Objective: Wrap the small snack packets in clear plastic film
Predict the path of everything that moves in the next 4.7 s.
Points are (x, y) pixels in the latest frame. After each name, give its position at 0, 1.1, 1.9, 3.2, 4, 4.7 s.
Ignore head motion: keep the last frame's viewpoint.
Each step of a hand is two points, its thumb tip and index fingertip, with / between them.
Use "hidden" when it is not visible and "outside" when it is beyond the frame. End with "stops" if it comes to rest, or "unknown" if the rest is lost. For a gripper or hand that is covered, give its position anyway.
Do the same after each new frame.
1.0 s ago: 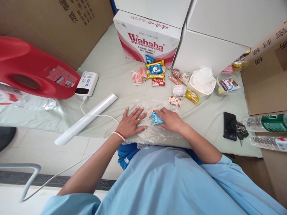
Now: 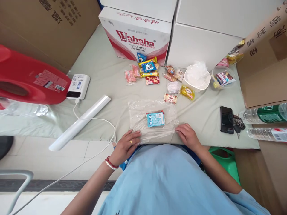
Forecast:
light blue snack packet stack: (156, 119) (156, 119) (157, 120) (154, 120) (156, 118) (151, 115)
clear plastic film sheet: (152, 121) (151, 114) (150, 112) (147, 120) (157, 118) (150, 114)
left hand: (137, 143)/(141, 143) (133, 116)/(133, 117) (154, 122)/(157, 116) (140, 112)/(136, 112) (157, 124)/(160, 118) (152, 127)/(156, 120)
right hand: (178, 131)/(173, 131) (172, 112)/(171, 109) (159, 104)/(156, 99) (158, 123)/(153, 125) (168, 118)/(163, 116) (154, 114)/(152, 115)

